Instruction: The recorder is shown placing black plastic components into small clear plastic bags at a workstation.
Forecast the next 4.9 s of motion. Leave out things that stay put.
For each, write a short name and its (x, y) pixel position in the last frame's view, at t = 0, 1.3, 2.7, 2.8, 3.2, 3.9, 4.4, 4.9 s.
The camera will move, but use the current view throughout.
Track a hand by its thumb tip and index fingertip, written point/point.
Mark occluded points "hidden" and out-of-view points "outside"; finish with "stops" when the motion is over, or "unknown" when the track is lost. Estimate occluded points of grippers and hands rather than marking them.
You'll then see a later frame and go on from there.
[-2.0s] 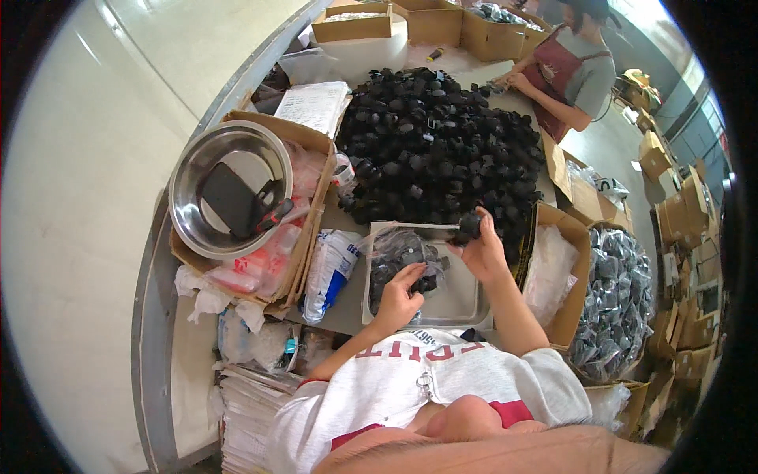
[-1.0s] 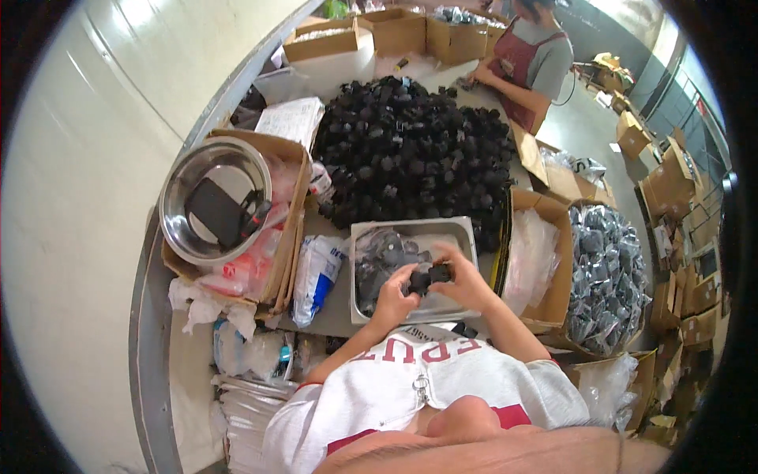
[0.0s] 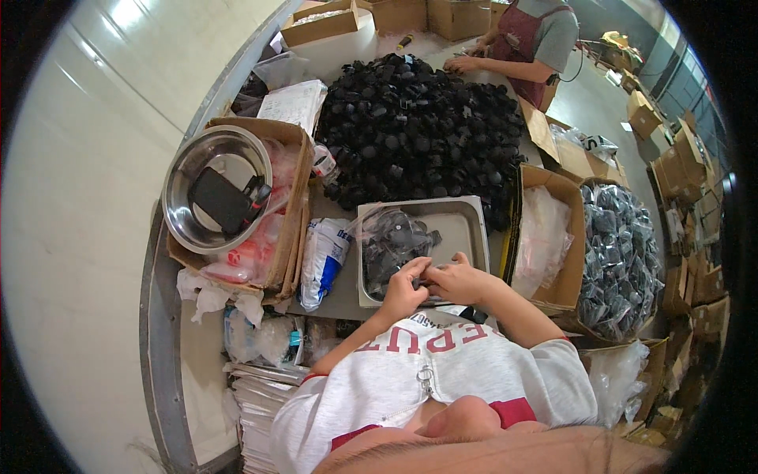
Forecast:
small clear zip bag: (423, 284) (418, 278) (410, 292) (410, 291) (412, 298) (385, 235) (388, 233) (391, 228)
left hand: (422, 287)/(427, 260) (403, 286)/(405, 281) (407, 281)/(404, 275) (407, 279)/(402, 277) (409, 282)/(400, 287) (370, 241)/(355, 229) (403, 258)/(396, 230) (408, 260)/(399, 223)
right hand: (435, 293)/(432, 285) (441, 277)/(439, 275) (416, 291)/(421, 282) (415, 288)/(420, 279) (418, 290)/(419, 282) (507, 244)/(508, 239) (526, 245)/(529, 243) (518, 231)/(518, 230)

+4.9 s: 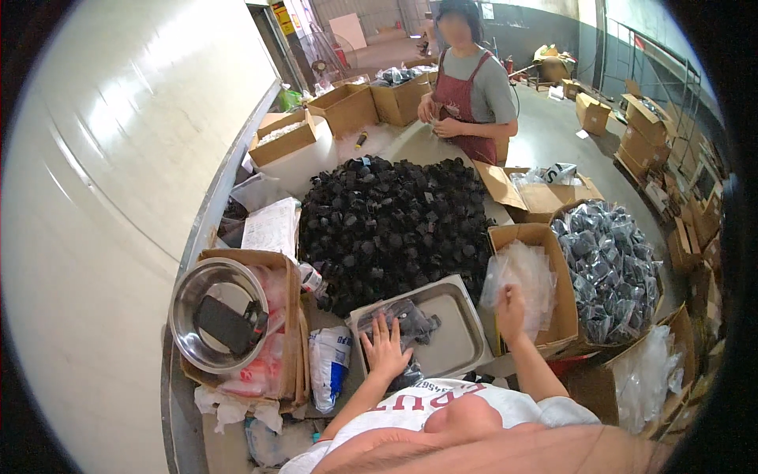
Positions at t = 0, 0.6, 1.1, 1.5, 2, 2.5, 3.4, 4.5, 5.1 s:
small clear zip bag: (496, 282) (435, 357) (427, 348) (428, 346) (430, 351) (425, 347) (423, 349) (444, 352) (431, 340)
black plastic component: hidden hidden hidden hidden hidden hidden hidden (421, 247) (425, 306)
left hand: (409, 349)/(392, 318) (416, 362)/(423, 353) (421, 356)/(429, 358) (422, 355)/(429, 360) (431, 361)/(433, 364) (431, 360)/(432, 364) (428, 357)/(430, 362) (418, 366)/(433, 351) (411, 349)/(418, 333)
right hand: (501, 291)/(501, 290) (435, 348)/(436, 343) (446, 334)/(450, 329) (450, 333)/(450, 329) (443, 357)/(442, 349) (434, 360)/(435, 352) (434, 363)/(432, 348) (426, 262)/(412, 251) (424, 315)/(422, 291)

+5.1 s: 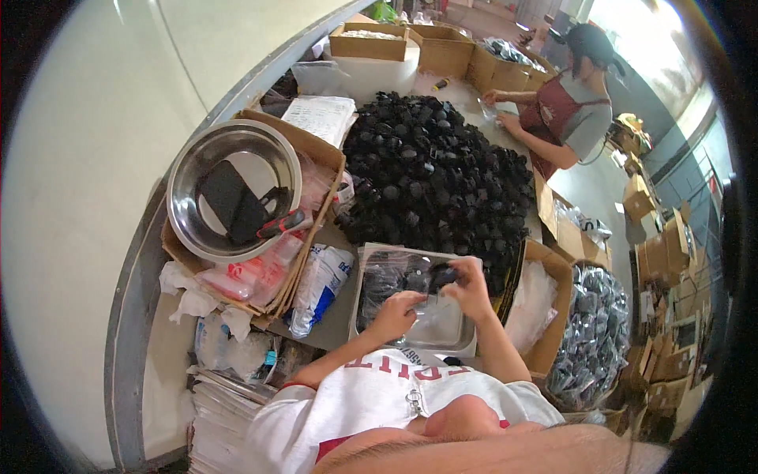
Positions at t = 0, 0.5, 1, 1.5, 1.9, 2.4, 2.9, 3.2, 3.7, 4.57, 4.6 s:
small clear zip bag: (431, 310) (426, 311) (423, 315) (419, 316) (422, 318) (428, 319) (432, 339) (430, 332) (426, 333) (415, 294) (418, 293)
black plastic component: (445, 276) (428, 310) (422, 318) (421, 319) hidden hidden hidden hidden hidden hidden hidden
black plastic component: hidden hidden (439, 235) (445, 282) (432, 317) (433, 321) (433, 337) (438, 329) hidden hidden hidden
left hand: (409, 310)/(422, 298) (421, 325)/(437, 297) (407, 325)/(422, 298) (410, 326)/(423, 300) (422, 333)/(436, 312) (424, 330)/(433, 299) (425, 341)/(439, 326) (415, 328)/(418, 323) (431, 322)/(433, 316) (415, 312)/(417, 290) (418, 322)/(425, 299)
right hand: (440, 285)/(450, 261) (432, 326)/(422, 318) (439, 243)/(433, 226) (447, 291)/(457, 259) (432, 329)/(428, 301) (434, 330)/(434, 311) (441, 346)/(443, 342) (451, 343)/(452, 340) (440, 326)/(443, 322) (512, 321)/(511, 311) (509, 321)/(507, 310)

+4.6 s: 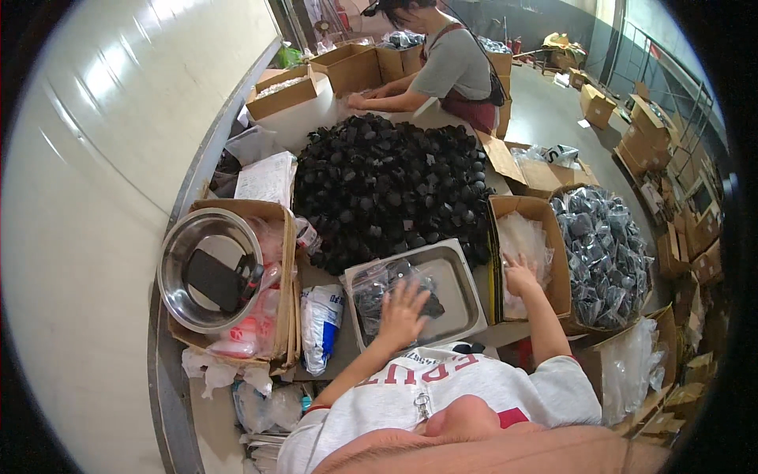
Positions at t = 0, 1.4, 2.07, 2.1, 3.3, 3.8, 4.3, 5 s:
small clear zip bag: hidden (412, 298) (400, 318) (399, 317) (407, 304) stops
black plastic component: hidden hidden hidden hidden (411, 302) (405, 314) stops
black plastic component: hidden hidden hidden hidden hidden hidden (425, 230) (422, 282)
left hand: (420, 318)/(416, 295) (427, 319)/(422, 329) (379, 305)/(376, 305) (379, 306)/(377, 306) (409, 315)/(411, 288) (400, 324)/(402, 297) (399, 321)/(401, 297) (403, 321)/(404, 290)
right hand: (512, 278)/(506, 269) (429, 323)/(428, 313) (419, 323)/(420, 316) (417, 309)/(416, 303) (424, 314)/(417, 308) (427, 236)/(441, 220) (419, 242)/(424, 222) (430, 277)/(427, 260)

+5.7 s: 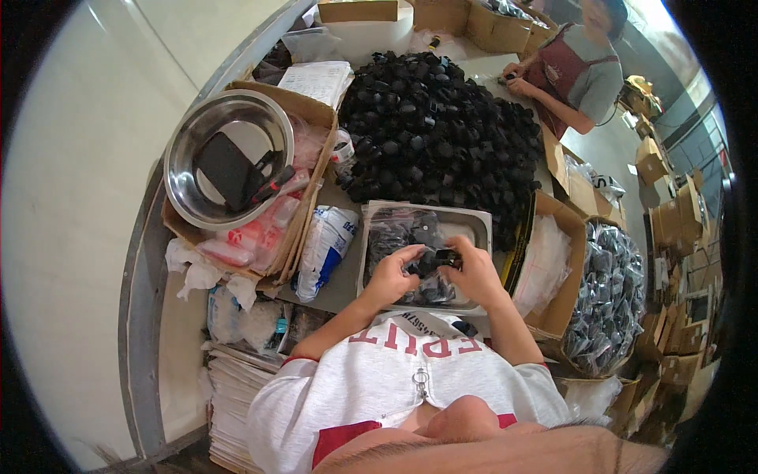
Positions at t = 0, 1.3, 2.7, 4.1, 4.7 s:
small clear zip bag: (424, 264) (428, 292) (432, 295) (444, 290) hidden
black plastic component: (445, 258) (430, 291) (438, 299) hidden hidden
small clear zip bag: hidden hidden hidden (509, 262) (439, 267)
left hand: (416, 279)/(423, 247) (413, 300)/(417, 291) (419, 279)/(402, 282) (443, 282)/(448, 278) (444, 274)/(441, 279)
right hand: (445, 270)/(447, 242) (440, 302)/(441, 297) (456, 294)/(456, 288) (524, 262)/(527, 256) (451, 283)/(454, 278)

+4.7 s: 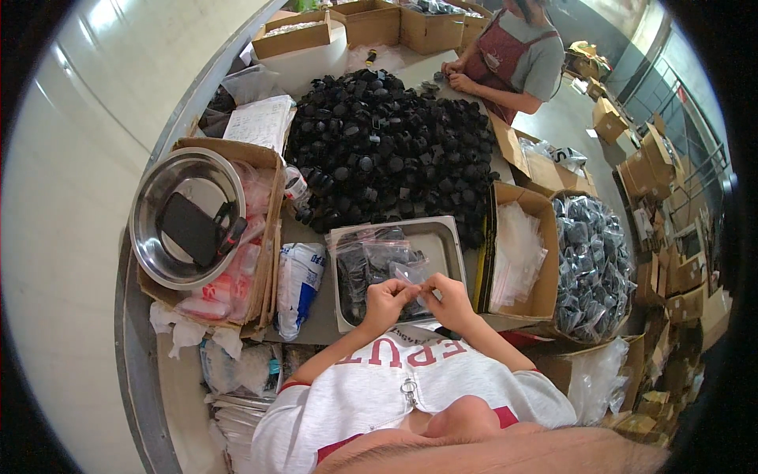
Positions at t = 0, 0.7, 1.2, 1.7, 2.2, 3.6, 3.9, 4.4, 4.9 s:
black plastic component: hidden hidden hidden (426, 262) (416, 281) (409, 286) (405, 279) hidden hidden
black plastic component: hidden hidden hidden hidden hidden (465, 244) (435, 244) (401, 274) hidden
left hand: (416, 287)/(414, 291) (392, 282)/(388, 276) (387, 290)/(410, 282) (400, 287)/(410, 264) (413, 297)/(421, 268) (398, 295)/(411, 267) (398, 289)/(411, 261) (398, 289)/(410, 261) (395, 294)/(396, 286)
right hand: (424, 294)/(426, 289) (410, 310)/(413, 301) (471, 225)/(475, 213) (433, 254)/(431, 247) (427, 295)/(420, 293) (482, 225)/(472, 223) (439, 252)/(448, 226) (413, 282)/(405, 270) (426, 295)/(429, 287)

